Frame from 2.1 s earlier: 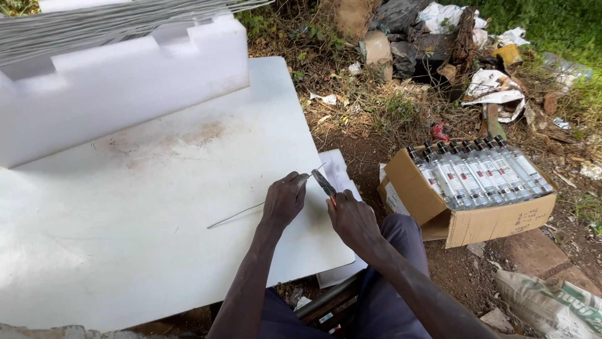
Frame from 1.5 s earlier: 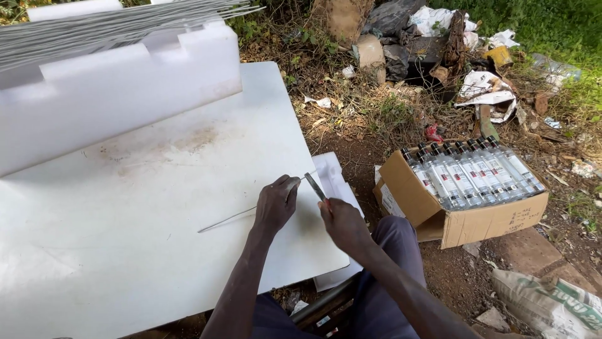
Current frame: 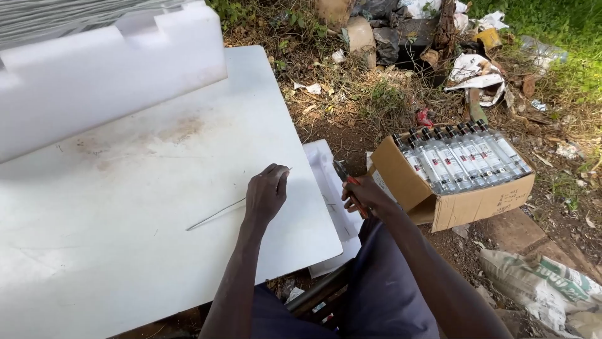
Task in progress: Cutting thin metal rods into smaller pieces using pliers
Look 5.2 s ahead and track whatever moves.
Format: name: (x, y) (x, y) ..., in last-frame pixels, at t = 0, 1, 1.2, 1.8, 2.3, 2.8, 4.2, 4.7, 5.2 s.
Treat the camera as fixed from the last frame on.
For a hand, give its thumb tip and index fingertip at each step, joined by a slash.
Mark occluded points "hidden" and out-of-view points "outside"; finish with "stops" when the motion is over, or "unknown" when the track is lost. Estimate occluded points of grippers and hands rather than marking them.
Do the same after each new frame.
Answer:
red-handled pliers: (350, 183) (375, 188) (359, 194) (322, 206) (328, 206) (321, 208) stops
thin metal rod: (241, 201) (245, 195) (245, 194) (260, 213) (257, 219) (263, 223) (271, 228) (265, 230) (258, 223)
left hand: (286, 171)/(288, 173) (285, 177)/(291, 172) (285, 172)/(289, 169) (295, 184)/(299, 182) (286, 189)/(292, 189) (293, 194)/(299, 197) (300, 202)/(305, 201) (289, 200)/(295, 202) (279, 195)/(287, 195)
right hand: (343, 186)/(342, 194) (369, 191)/(363, 192) (354, 207)/(350, 203) (318, 219)/(319, 221) (320, 217)/(332, 225) (314, 220)/(316, 220) (320, 214)/(323, 226) (313, 219)/(329, 228) (315, 221)/(325, 231)

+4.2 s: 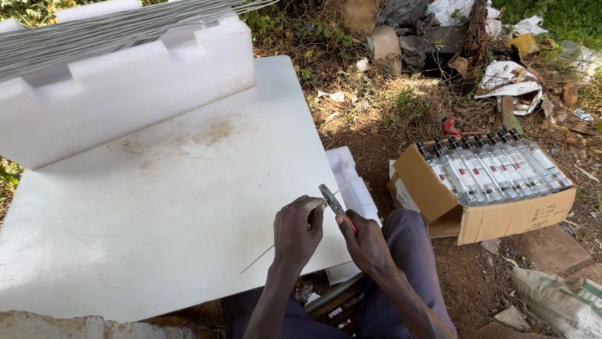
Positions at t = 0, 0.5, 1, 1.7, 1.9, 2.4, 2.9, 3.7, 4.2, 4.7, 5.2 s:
red-handled pliers: (340, 214) (336, 215) (340, 214) (366, 203) (377, 195) (382, 199) (375, 207) (348, 218) (346, 224) (346, 231) (342, 235)
thin metal rod: (292, 229) (286, 230) (279, 224) (259, 238) (262, 240) (269, 237) (273, 233) (295, 223) (291, 227) (298, 218) (299, 218)
left hand: (320, 205)/(325, 204) (310, 203)/(315, 205) (300, 198)/(308, 198) (293, 205)/(296, 205) (294, 213)/(299, 210) (291, 216)/(300, 215) (293, 215)/(300, 207) (312, 206)/(317, 201) (311, 210)/(317, 210) (316, 208)/(316, 225) (310, 210)/(317, 227)
right hand: (339, 218)/(342, 230) (332, 222)/(348, 232) (334, 224)/(344, 234) (363, 213)/(371, 221) (372, 199)/(380, 210) (381, 207)/(381, 215) (370, 204)/(365, 215) (345, 228)/(349, 229) (341, 231)/(353, 240) (342, 241)/(355, 260) (336, 246)/(346, 263)

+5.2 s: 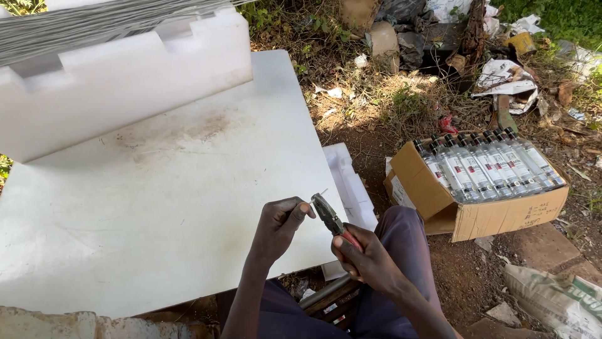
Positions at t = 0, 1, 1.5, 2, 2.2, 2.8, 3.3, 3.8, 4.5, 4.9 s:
red-handled pliers: (339, 230) (347, 222) (345, 218) (336, 225) (357, 214) (378, 235) (382, 226) (380, 224) stops
thin metal rod: (296, 212) (301, 209) (288, 214) (276, 219) (267, 207) (272, 229) (303, 210) (343, 193) (349, 198) (349, 196)
left hand: (307, 204)/(314, 221) (317, 203)/(317, 219) (302, 203)/(301, 218) (296, 197)/(296, 214) (289, 184)/(292, 202) (295, 215)/(295, 217) (317, 207)/(326, 203) (353, 193)/(359, 190) (359, 198)/(364, 196) (358, 197)/(364, 196)
right hand: (333, 240)/(343, 257) (346, 233)/(357, 250) (340, 226)/(355, 234) (337, 233)/(340, 231) (355, 226)/(359, 232) (375, 244)/(379, 251) (377, 230)/(375, 235) (375, 230)/(371, 226) (370, 228)/(377, 248) (369, 229)/(376, 248)

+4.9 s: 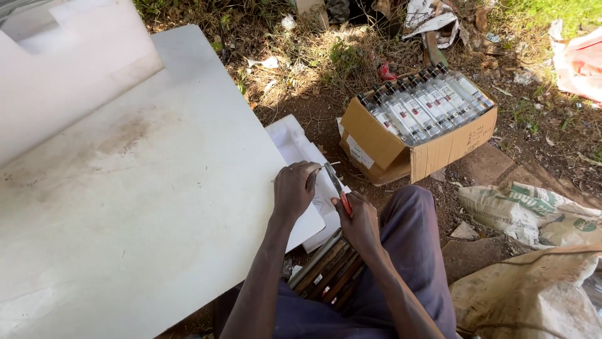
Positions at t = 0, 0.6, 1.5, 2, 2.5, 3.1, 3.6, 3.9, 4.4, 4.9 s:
red-handled pliers: (340, 192) (338, 190) (343, 184) (346, 186) (349, 181) (339, 170) (339, 175) (329, 176) (326, 186) (340, 173)
thin metal rod: (306, 171) (306, 171) (305, 169) (308, 173) (308, 167) (308, 145) (305, 142) (299, 137) (297, 133) (318, 146)
left hand: (316, 170)/(321, 167) (315, 168)/(321, 170) (316, 164)/(322, 162) (317, 171)/(322, 170) (315, 163)/(318, 167) (313, 142)/(306, 156) (306, 142)/(311, 146) (300, 137)/(308, 136) (299, 134)/(304, 129) (318, 147)/(315, 160)
right hand: (334, 199)/(346, 215) (327, 197)/(334, 197) (350, 184)/(341, 196) (341, 191)/(340, 200) (348, 193)/(353, 191) (337, 187)/(336, 185) (336, 187)/(340, 184) (329, 187)/(330, 187) (322, 185)/(322, 195) (334, 184)/(336, 179)

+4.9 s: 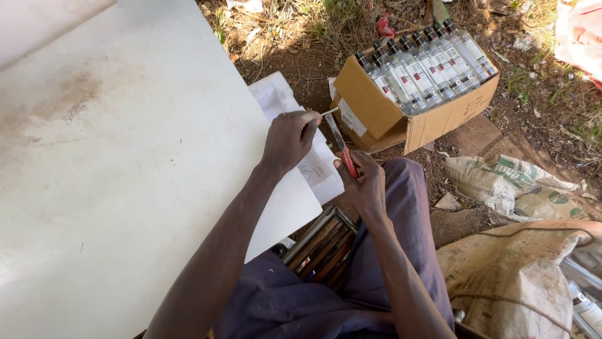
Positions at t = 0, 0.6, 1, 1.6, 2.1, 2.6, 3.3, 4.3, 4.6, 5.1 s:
red-handled pliers: (343, 149) (348, 160) (346, 166) (353, 156) (347, 149) (352, 152) (334, 154) (348, 164) (339, 177) (361, 155)
thin metal rod: (318, 116) (325, 129) (326, 135) (329, 128) (328, 123) (328, 127) (307, 112) (314, 111) (312, 112) (319, 114)
left hand: (318, 117)/(313, 132) (326, 126)/(316, 144) (333, 128)/(326, 147) (331, 126)/(327, 144) (326, 124)/(324, 140) (324, 134)/(321, 145) (306, 109)/(315, 124) (312, 111)/(325, 104) (310, 118)/(322, 113) (316, 116)/(325, 120)
right hand: (336, 162)/(337, 156) (339, 168)/(355, 165) (342, 174)/(330, 181) (344, 172)/(344, 177) (349, 169)/(351, 157) (355, 174)/(357, 161) (327, 162)/(329, 171) (340, 169)/(337, 175) (333, 183)/(330, 190) (351, 171)/(357, 175)

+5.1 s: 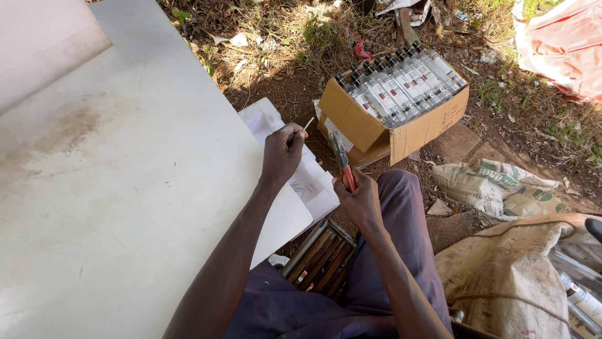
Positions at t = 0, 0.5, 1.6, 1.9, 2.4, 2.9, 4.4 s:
red-handled pliers: (344, 166) (338, 167) (337, 167) (335, 168) (337, 170) (336, 160) (314, 175)
thin metal rod: (302, 131) (316, 137) (319, 139) (315, 137) (319, 143) (316, 134) (301, 123)
left hand: (299, 132)/(308, 136) (313, 138)/(320, 139) (317, 137)/(316, 158) (314, 135)/(315, 157) (317, 140)/(313, 160) (314, 134)/(314, 156) (300, 122)/(309, 134)
right hand: (337, 182)/(343, 185) (329, 178)/(341, 191) (326, 177)/(330, 184) (328, 178)/(321, 184) (333, 181)/(330, 184) (330, 176)/(332, 185) (313, 183)/(315, 186)

